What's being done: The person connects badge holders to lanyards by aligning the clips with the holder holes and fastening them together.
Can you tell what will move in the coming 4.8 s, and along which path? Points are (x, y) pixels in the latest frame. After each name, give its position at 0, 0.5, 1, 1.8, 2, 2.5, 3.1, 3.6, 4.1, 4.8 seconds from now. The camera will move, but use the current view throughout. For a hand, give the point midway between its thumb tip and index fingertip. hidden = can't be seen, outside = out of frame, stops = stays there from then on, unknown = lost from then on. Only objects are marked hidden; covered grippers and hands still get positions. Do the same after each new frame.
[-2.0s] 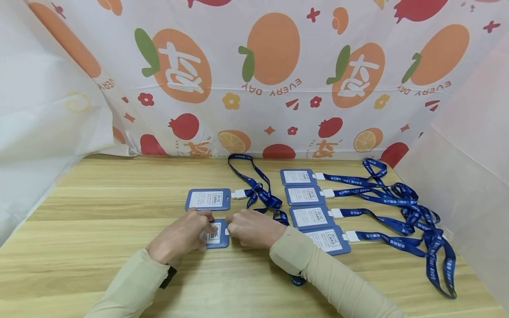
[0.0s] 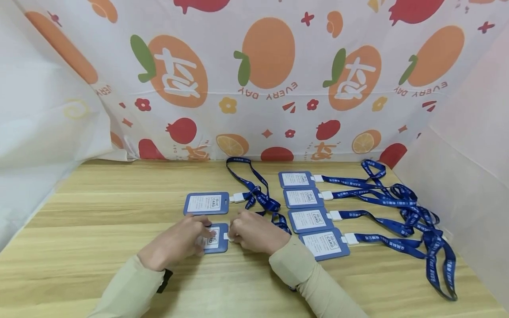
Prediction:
blue lanyard with white clip: (282, 225) (282, 224) (283, 225) (284, 225) (283, 226) (282, 227) (283, 230) (284, 260) stops
left hand: (194, 249) (194, 248) (194, 248) (194, 248) (194, 247) (194, 249) (194, 249) (200, 229) (199, 217) (199, 209)
right hand: (217, 240) (219, 240) (219, 239) (219, 239) (219, 239) (218, 239) (216, 240) (220, 224) (223, 216) (225, 207)

